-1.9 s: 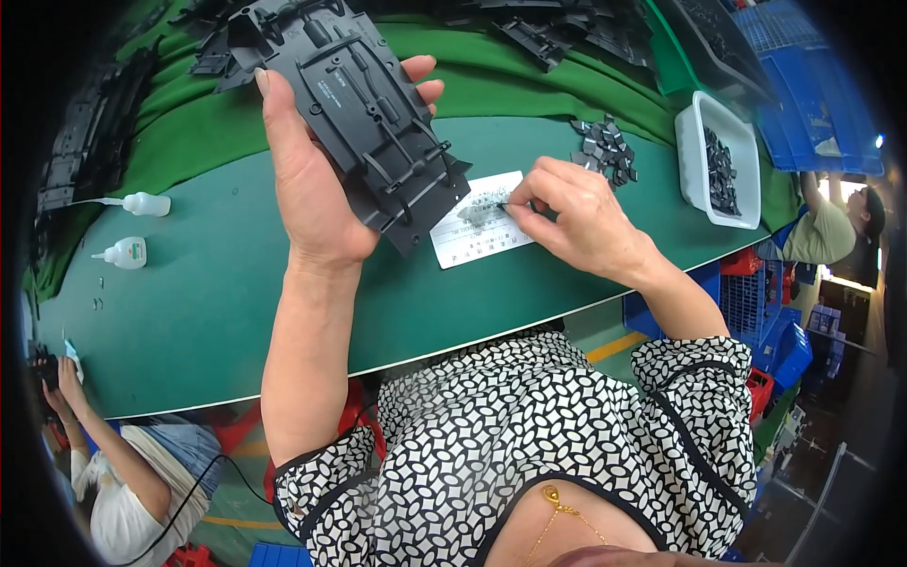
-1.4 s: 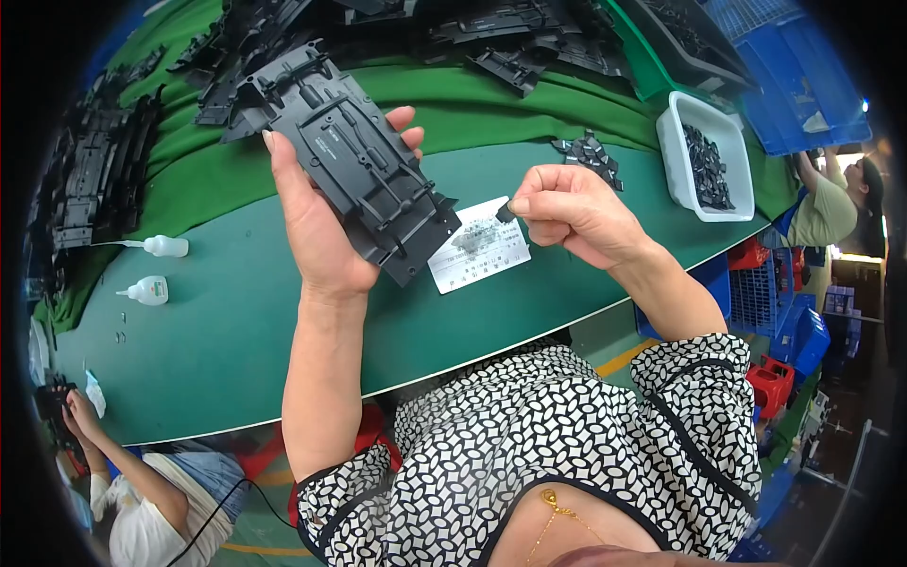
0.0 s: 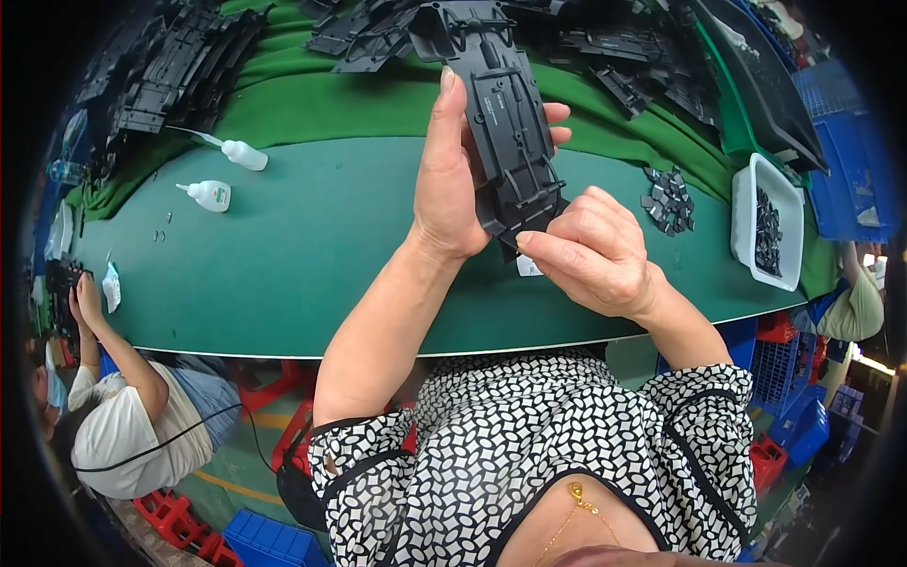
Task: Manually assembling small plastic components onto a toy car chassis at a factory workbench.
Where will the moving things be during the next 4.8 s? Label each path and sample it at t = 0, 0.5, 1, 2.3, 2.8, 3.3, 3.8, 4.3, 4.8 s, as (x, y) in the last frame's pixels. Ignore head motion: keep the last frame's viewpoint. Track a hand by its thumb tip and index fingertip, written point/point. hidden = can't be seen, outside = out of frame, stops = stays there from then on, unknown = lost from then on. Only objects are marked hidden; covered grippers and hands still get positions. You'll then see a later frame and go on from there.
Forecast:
black toy car chassis: (502, 125) (506, 124) (502, 118) (466, 81) outside (218, 22) (231, 62) (232, 72) (232, 72)
small black plastic tab: (509, 244) (510, 246) (505, 243) (504, 225) hidden hidden hidden hidden hidden
left hand: (434, 79)/(543, 92) (444, 73)/(539, 92) (436, 71)/(535, 87) (410, 100)/(506, 68) outside (272, 26)/(235, 10) (254, 53)/(240, 45) outside outside
right hand: (543, 251)/(531, 238) (544, 254)/(530, 239) (540, 250)/(526, 236) (544, 231)/(539, 247) (635, 159)/(622, 172) (619, 177)/(615, 189) (610, 186)/(610, 185) (599, 191)/(598, 189) (609, 194)/(609, 194)

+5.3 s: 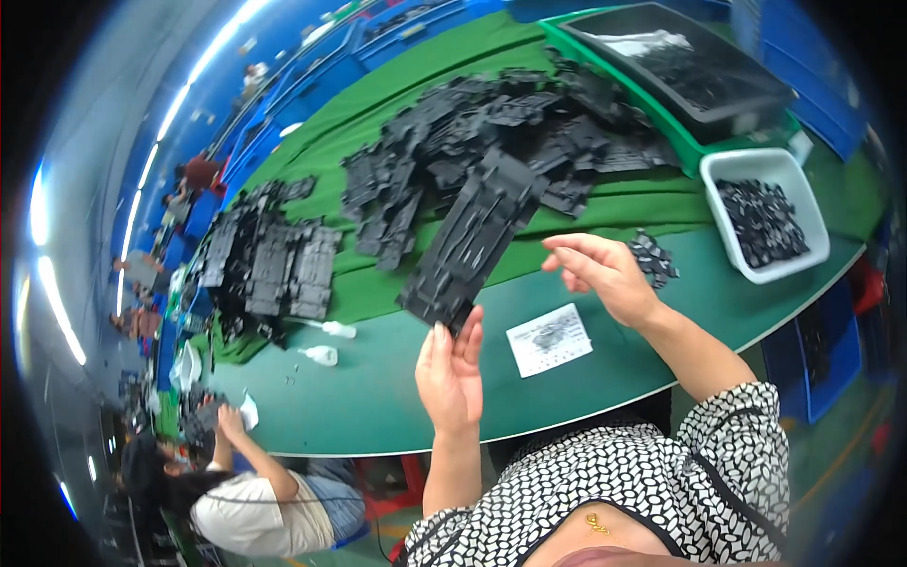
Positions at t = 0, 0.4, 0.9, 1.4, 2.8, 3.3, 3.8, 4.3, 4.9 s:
black toy car chassis: (475, 238) (497, 307) (459, 360) (459, 370) (467, 366) stops
small black plastic tab: hidden hidden hidden (676, 273) (575, 326) (563, 331) (557, 322) (565, 328) (570, 329)
left hand: (434, 330)/(450, 309) (404, 384)/(414, 362) (406, 405)/(452, 334) (423, 395)/(450, 351) (430, 393)/(478, 346) stops
right hand: (563, 253)/(547, 245) (569, 270)/(556, 260) (524, 415)/(511, 398) (686, 283)/(685, 272) (585, 319)/(581, 314) (571, 327)/(575, 319) (571, 321)/(572, 313) (583, 333)/(579, 326) (575, 323)/(584, 323)

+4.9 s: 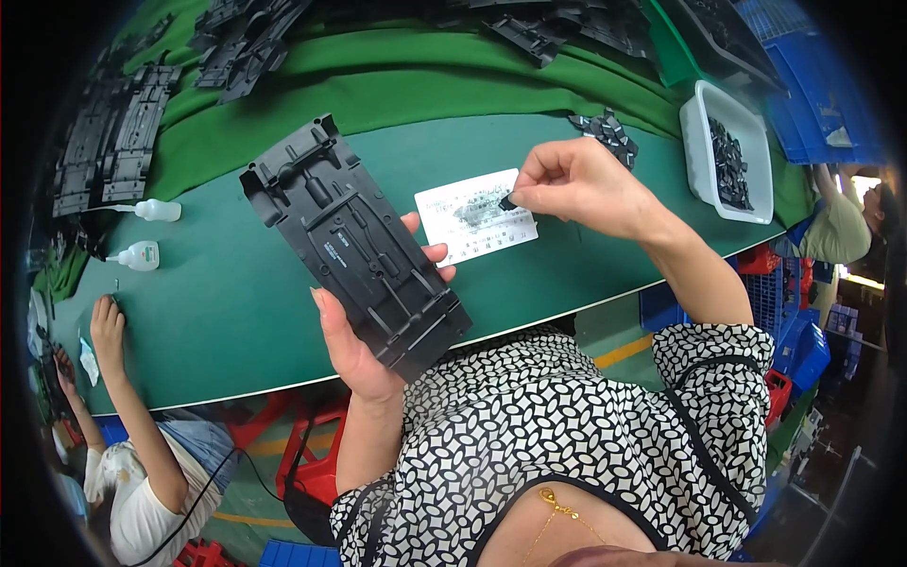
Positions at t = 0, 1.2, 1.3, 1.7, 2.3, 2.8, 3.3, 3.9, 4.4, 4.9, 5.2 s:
black toy car chassis: (357, 248) (344, 256) (344, 256) (343, 255) (341, 254) (334, 254) (315, 293) (334, 300) (340, 302) stops
small black plastic tab: (507, 203) (466, 309) (465, 309) (464, 309) (460, 309) (455, 311) (461, 309) (470, 312) stops
left hand: (299, 293)/(374, 215) (286, 312)/(363, 217) (287, 312)/(363, 217) (287, 314)/(360, 217) (297, 326)/(361, 220) (304, 339)/(366, 224) (305, 399)/(332, 250) (323, 414)/(370, 258) (331, 423)/(374, 257) (322, 427)/(374, 258) (325, 427)/(379, 261)
right hand: (518, 196)/(528, 198) (505, 314)/(493, 304) (507, 316)/(494, 306) (501, 316)/(495, 308) (500, 322)/(493, 312) (496, 326)/(491, 315) (486, 315)/(486, 330) (483, 325)/(486, 343) (488, 322)/(493, 346) stops

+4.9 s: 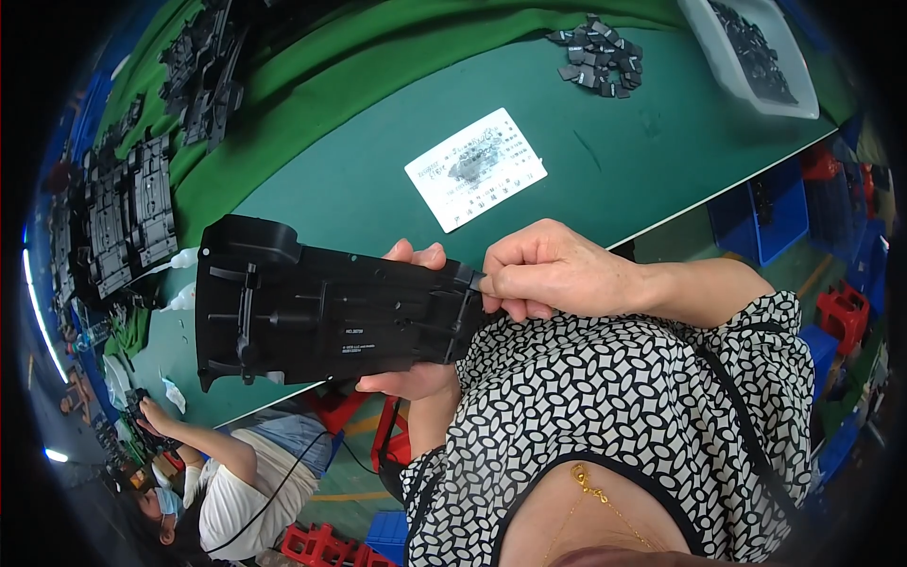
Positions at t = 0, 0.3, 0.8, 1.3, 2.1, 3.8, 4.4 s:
black toy car chassis: (336, 309) (341, 311) (336, 294) (343, 267) (341, 267) hidden (347, 255)
small black plastic tab: (476, 282) (477, 285) (471, 298) (454, 288) (455, 292) hidden (462, 285)
small black plastic tab: hidden hidden hidden (625, 81) (605, 78) (478, 162) (489, 164)
left hand: (347, 411)/(364, 258) (350, 411)/(370, 259) (310, 367)/(340, 251) (308, 325)/(334, 235) (312, 325)/(336, 237) unknown
right hand: (490, 287)/(506, 316) (491, 288)/(507, 317) (495, 310)/(501, 318) (634, 91)/(630, 78) (617, 99)/(615, 90) (500, 157)/(499, 151) (493, 154)/(506, 159)

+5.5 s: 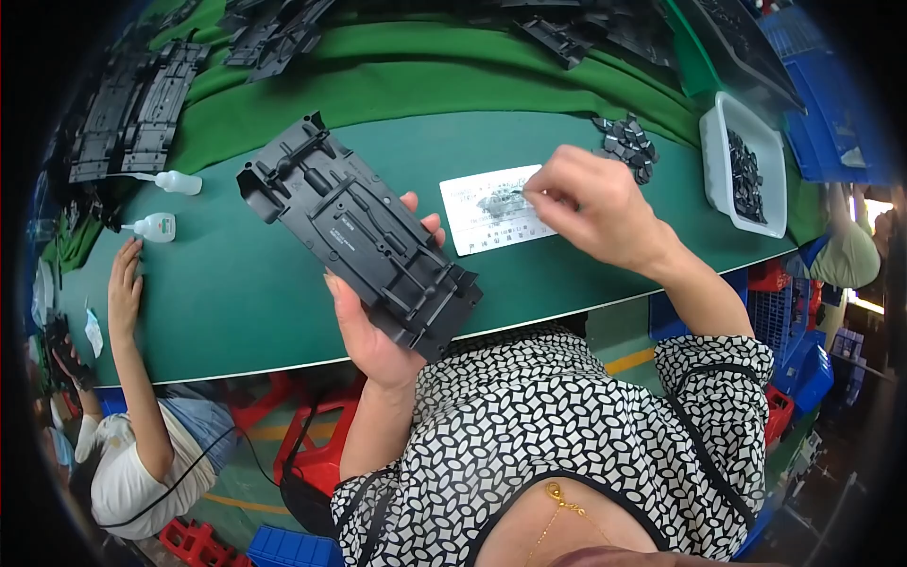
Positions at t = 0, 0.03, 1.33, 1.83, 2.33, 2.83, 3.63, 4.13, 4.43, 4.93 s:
black toy car chassis: (361, 237) (361, 236) hidden hidden (378, 223) (373, 226) (319, 249) (327, 259) (333, 259) (342, 260)
small black plastic tab: (472, 292) (472, 292) hidden hidden (463, 285) (456, 287) (441, 277) (454, 276) (449, 283) (440, 293)
small black plastic tab: (519, 193) (520, 189) (436, 340) (433, 342) (432, 344) (430, 348) (447, 343) (445, 349) (448, 347) (422, 371)
right hand: (542, 203)/(546, 194) (540, 198)/(543, 187) (469, 341)/(449, 338) (472, 343)/(453, 345) (469, 344)/(450, 343) (467, 349)/(445, 350) (471, 334)/(475, 348) (458, 348)/(467, 363) (465, 346)/(471, 361) (528, 302)/(530, 303)

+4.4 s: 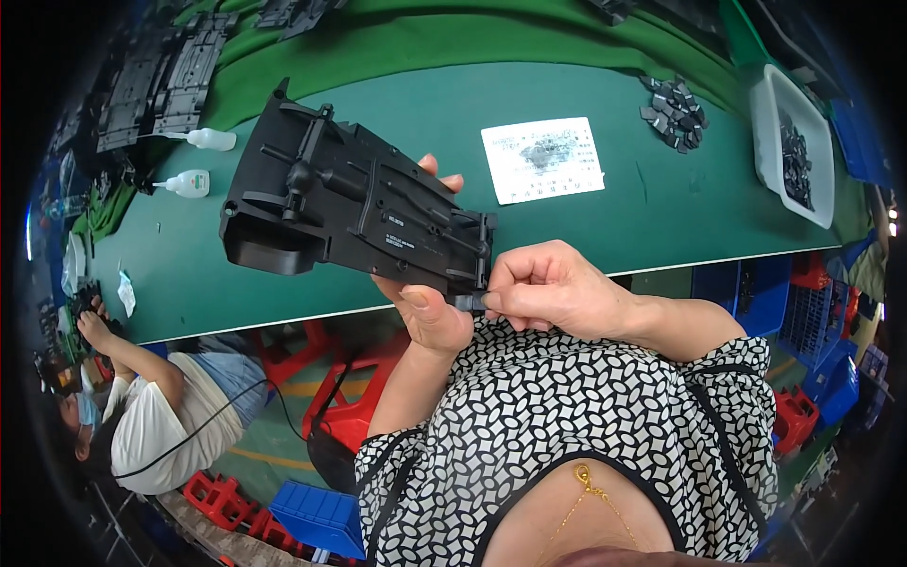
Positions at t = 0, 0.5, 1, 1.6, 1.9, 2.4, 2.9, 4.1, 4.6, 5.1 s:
black toy car chassis: (358, 211) (366, 213) hidden (124, 87) (128, 99) (139, 82) stops
small black plastic tab: (476, 302) (446, 325) hidden hidden hidden hidden hidden hidden hidden hidden
black toy car chassis: hidden hidden hidden hidden hidden hidden hidden outside (504, 18) (398, 165)
right hand: (494, 302)/(499, 318) (562, 261)/(564, 262) (602, 249)/(605, 249) (606, 235)/(609, 236) (610, 236)/(613, 239) (593, 254)/(599, 248) (641, 103)/(646, 84) unknown

